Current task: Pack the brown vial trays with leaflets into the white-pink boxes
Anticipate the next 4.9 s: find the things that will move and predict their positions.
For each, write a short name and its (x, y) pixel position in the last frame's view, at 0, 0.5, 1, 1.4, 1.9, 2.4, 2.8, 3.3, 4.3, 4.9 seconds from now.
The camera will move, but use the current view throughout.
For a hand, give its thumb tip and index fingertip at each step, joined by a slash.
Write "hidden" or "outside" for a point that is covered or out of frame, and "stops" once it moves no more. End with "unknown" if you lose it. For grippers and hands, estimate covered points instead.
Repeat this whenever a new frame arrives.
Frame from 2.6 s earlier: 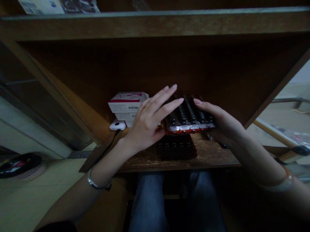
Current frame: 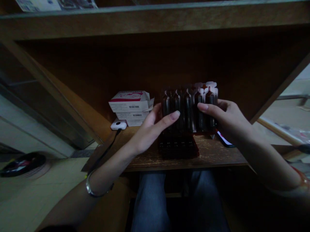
stack of brown vial trays: (189, 110) (177, 104) (174, 101) (171, 98) (172, 98) (174, 98) (164, 98) (164, 96) (184, 107) (206, 86)
folded paper leaflet: (213, 131) (213, 131) (209, 113) (207, 104) (209, 96) (215, 93) (216, 92) (210, 99) (200, 110) (224, 91)
left hand: (180, 114)/(176, 106) (172, 104)/(173, 115) (167, 100)/(169, 112) (163, 98)/(166, 107) (165, 100)/(167, 110) (166, 103)/(168, 101) (160, 100)/(162, 99) (159, 98)/(162, 96) (183, 109)/(182, 106) unknown

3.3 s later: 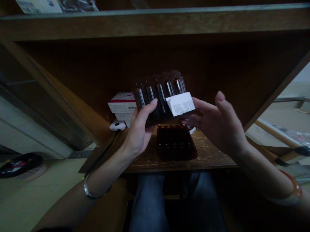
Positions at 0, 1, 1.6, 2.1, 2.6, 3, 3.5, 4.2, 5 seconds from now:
stack of brown vial trays: (162, 98) (182, 109) (204, 88) (204, 90) (207, 95) (199, 102) (196, 107) (196, 116) (200, 109)
white-pink medicine box: (123, 102) (123, 102) (130, 99) (132, 98) (140, 101) (139, 104) (143, 111) (155, 121) (156, 117)
folded paper leaflet: (208, 101) (198, 112) (221, 94) (220, 93) (219, 102) (215, 108) (212, 111) (204, 115) (200, 119)
left hand: (157, 100)/(161, 97) (181, 111)/(180, 107) unknown

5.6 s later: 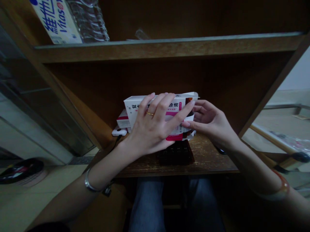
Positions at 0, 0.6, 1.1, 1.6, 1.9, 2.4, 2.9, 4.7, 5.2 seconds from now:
white-pink medicine box: (156, 118) (166, 117) (164, 117) (162, 116) (163, 119) (167, 122) (170, 120) (173, 119) (171, 120)
left hand: (177, 132)/(191, 104) (184, 135)/(199, 103) (179, 134)/(197, 110) (177, 134)/(195, 116) (183, 136)/(205, 119) (189, 139)/(205, 110) (186, 134)/(194, 109) (167, 123)/(172, 109) (169, 159)/(174, 140)
right hand: (183, 126)/(190, 108) (190, 133)/(190, 125) (192, 136)/(180, 121) (187, 125)/(190, 96) (188, 125)/(182, 100) (193, 123)/(194, 98) (174, 142)/(195, 95) (176, 115)/(176, 111) (180, 157)/(171, 138)

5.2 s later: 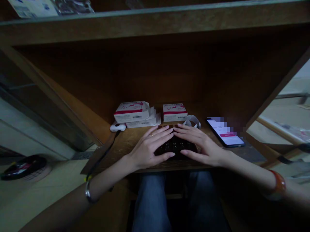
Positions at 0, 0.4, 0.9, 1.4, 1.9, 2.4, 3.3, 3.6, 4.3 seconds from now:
stack of brown vial trays: (174, 142) (174, 142) (174, 142) (174, 142) (175, 140) (176, 137) (181, 128) (181, 129) (181, 112)
left hand: (171, 154)/(176, 134) (172, 157)/(176, 136) (173, 158)/(176, 135) (174, 161)/(175, 135) (172, 156)/(174, 134) (174, 155)/(169, 125) (182, 142)/(178, 124) (182, 143)/(180, 131) (157, 105)/(164, 99)
right hand: (182, 152)/(173, 133) (182, 156)/(174, 135) (182, 159)/(174, 134) (181, 161)/(174, 134) (186, 155)/(179, 131) (189, 149)/(182, 132) (180, 134)/(184, 120) (178, 138)/(182, 124) (183, 109)/(183, 110)

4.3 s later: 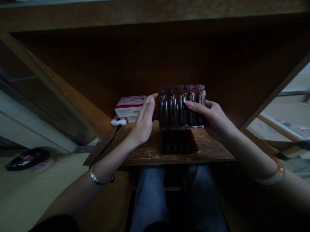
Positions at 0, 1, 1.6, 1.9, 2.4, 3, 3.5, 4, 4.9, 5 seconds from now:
stack of brown vial trays: (182, 107) (174, 105) (171, 107) (180, 117) (195, 95) (187, 99) (184, 113) (173, 105) (181, 122) (185, 119)
left hand: (158, 98)/(165, 93) (167, 103)/(165, 103) (158, 94)/(166, 101) (163, 96)/(173, 104) (157, 106)/(173, 94) (181, 122)/(171, 96) (176, 125)/(175, 97) (170, 103)/(162, 102) (165, 98)/(179, 115) (159, 92)/(179, 119)
right hand: (184, 103)/(184, 104) (203, 102)/(189, 121) (190, 111)/(202, 67) (189, 115)/(180, 100) (184, 117)/(192, 106) (190, 103)/(189, 104) (193, 94)/(178, 106) (195, 109)/(190, 115) (190, 120)/(184, 105) (190, 125)/(189, 109)

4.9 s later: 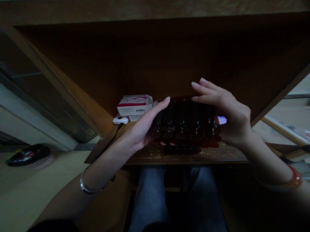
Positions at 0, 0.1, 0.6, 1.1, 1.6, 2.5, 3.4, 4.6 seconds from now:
stack of brown vial trays: (186, 121) (190, 119) (188, 102) (190, 112) (185, 118) (185, 124) (183, 122) (172, 107)
left hand: (170, 96)/(183, 114) (165, 91)/(184, 118) (177, 109)/(176, 109) (182, 116)/(180, 109) (183, 130)/(180, 114) (183, 142)/(184, 121) (185, 136)/(183, 119) (172, 107)/(168, 104)
right hand: (195, 120)/(190, 104) (195, 125)/(195, 108) (190, 106)/(191, 104) (192, 122)/(190, 112) (191, 131)/(183, 113) (194, 137)/(178, 115) (192, 139)/(177, 115) (191, 128)/(189, 127)

